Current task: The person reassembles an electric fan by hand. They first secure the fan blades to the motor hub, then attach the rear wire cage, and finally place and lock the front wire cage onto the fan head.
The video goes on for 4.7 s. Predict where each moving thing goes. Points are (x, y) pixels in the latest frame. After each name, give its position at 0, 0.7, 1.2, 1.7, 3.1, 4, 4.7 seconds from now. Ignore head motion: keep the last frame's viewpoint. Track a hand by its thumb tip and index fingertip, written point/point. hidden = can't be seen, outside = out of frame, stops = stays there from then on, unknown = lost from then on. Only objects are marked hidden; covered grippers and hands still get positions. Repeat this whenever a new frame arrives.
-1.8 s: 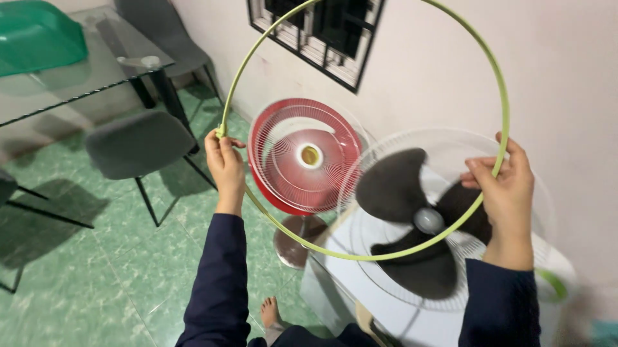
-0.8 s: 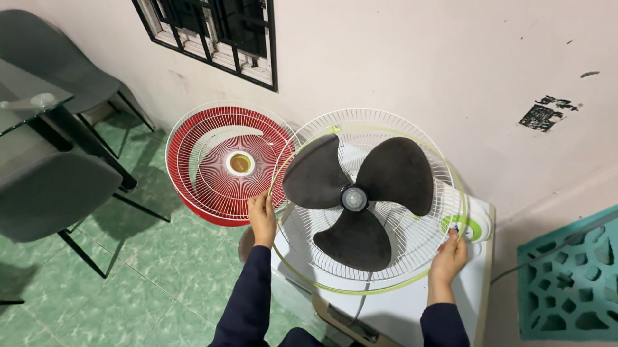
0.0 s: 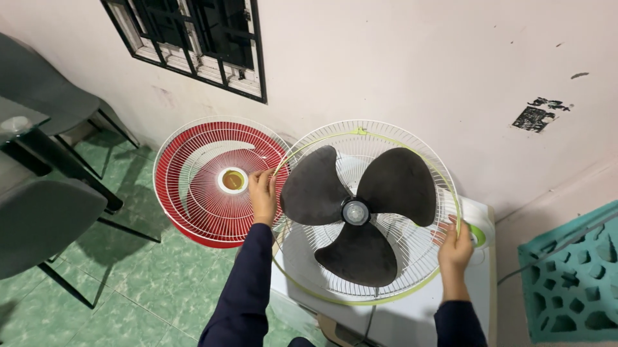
lime-green fan guard ring: (364, 218) (366, 200) (365, 219) (363, 210) stops
left hand: (274, 177)/(272, 170) (275, 177)/(274, 176) (274, 183)/(272, 183) (272, 195)/(270, 194) (268, 198)/(268, 196) (269, 199)/(262, 190) (269, 189)/(263, 182)
right hand: (452, 225)/(451, 216) (454, 206)/(450, 201) (459, 216)/(450, 213) (465, 202)/(447, 201) (451, 192)/(450, 183) (453, 198)/(453, 183) (459, 201)/(460, 185)

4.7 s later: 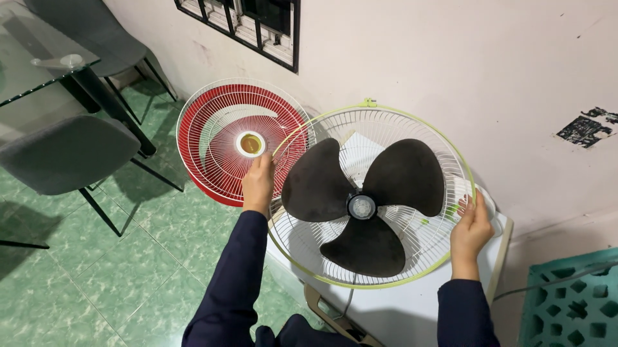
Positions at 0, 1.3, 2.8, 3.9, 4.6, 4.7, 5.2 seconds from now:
left hand: (275, 161)/(270, 153) (274, 158)/(270, 154) (274, 160)/(271, 159) (289, 145)/(285, 145) (283, 154)/(279, 153) (276, 166)/(273, 163) (267, 197)/(266, 189)
right hand: (472, 204)/(476, 187) (473, 205)/(477, 190) (472, 209)/(475, 194) (465, 223)/(470, 209) (465, 223)/(468, 212) (465, 223)/(469, 210) (457, 231)/(468, 217)

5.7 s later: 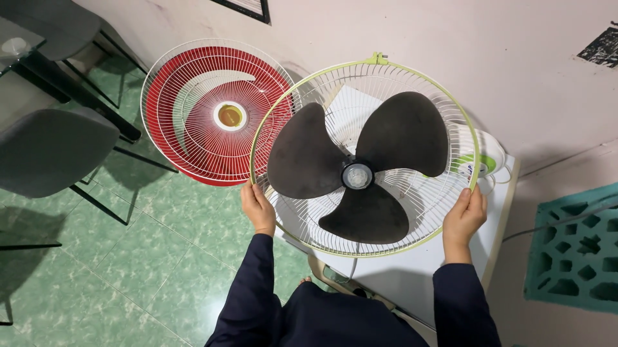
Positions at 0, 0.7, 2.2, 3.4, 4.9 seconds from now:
lime-green fan guard ring: (365, 159) (366, 156) (366, 167) (366, 169) (372, 170)
left hand: (255, 186)/(254, 178) (255, 184)/(252, 175) (258, 168)/(260, 165) (263, 145)/(265, 140) (294, 98)/(294, 92)
right hand: (467, 190)/(469, 179) (467, 189)/(470, 177) (470, 179)/(473, 168) (474, 155)/(476, 142) (462, 113)/(461, 101)

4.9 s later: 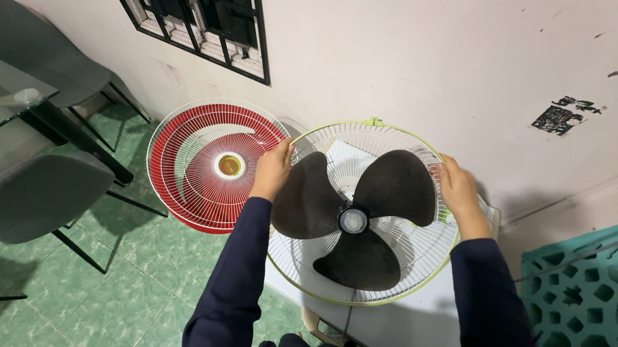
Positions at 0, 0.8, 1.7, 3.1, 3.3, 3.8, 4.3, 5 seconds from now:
lime-green fan guard ring: (363, 213) (356, 215) (353, 215) (369, 208) (358, 213) (360, 208) (358, 204) (357, 199)
left hand: (293, 146)/(293, 141) (335, 128)/(322, 132) (361, 126)/(337, 130) (298, 142)/(309, 129) (264, 177)/(260, 166) (260, 185)/(257, 184) (259, 177)/(254, 176) (261, 175)/(256, 174)
right hand: (440, 164)/(438, 154) (407, 138)/(405, 135) (399, 134)/(402, 132) (460, 184)/(457, 175) (452, 180)/(453, 172) (448, 177)/(448, 170) (447, 175)/(446, 169) (445, 172)/(444, 169)

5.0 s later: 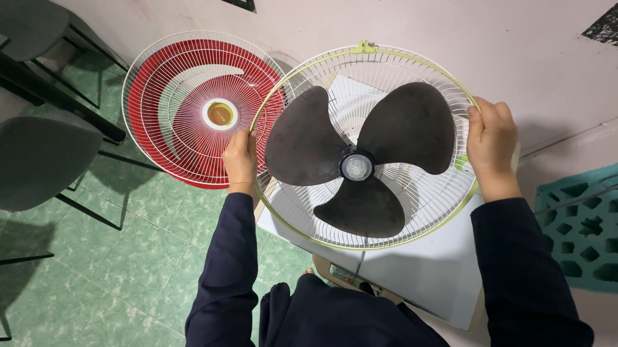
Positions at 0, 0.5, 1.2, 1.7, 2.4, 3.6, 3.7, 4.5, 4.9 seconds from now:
left hand: (255, 130)/(250, 130) (254, 130)/(250, 135) (255, 129)/(249, 136) (257, 162)/(239, 146) (286, 225)/(280, 212) (264, 188)/(258, 172) (263, 185)/(255, 168) (256, 171)/(250, 159) (257, 171)/(253, 155)
right hand: (472, 109)/(472, 105) (473, 105)/(470, 98) (433, 236)/(432, 216) (410, 243)/(403, 240) (410, 241)/(404, 238) (434, 222)/(436, 213) (439, 218)/(442, 209) (471, 191)/(464, 180) (473, 190)/(464, 178)

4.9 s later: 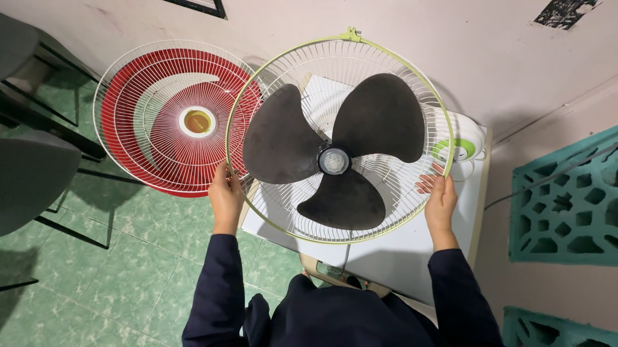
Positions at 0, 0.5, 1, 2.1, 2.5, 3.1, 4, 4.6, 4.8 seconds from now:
lime-green fan guard ring: (340, 140) (337, 145) (341, 150) (337, 158) stops
left hand: (234, 175)/(228, 160) (227, 140)/(223, 129) (244, 101)/(243, 89) (332, 57)/(331, 56) (351, 53)/(344, 46) (344, 53)/(338, 50) (344, 54)/(340, 51) (332, 55)/(330, 52) (334, 56)/(332, 53)
right hand: (441, 177)/(433, 166) (442, 143)/(438, 129) (439, 126)/(440, 108) (438, 124)/(430, 118) (438, 125)/(432, 117) (436, 123)/(427, 118) (414, 88)/(412, 105) (407, 81)/(411, 76) (408, 80)/(414, 77)

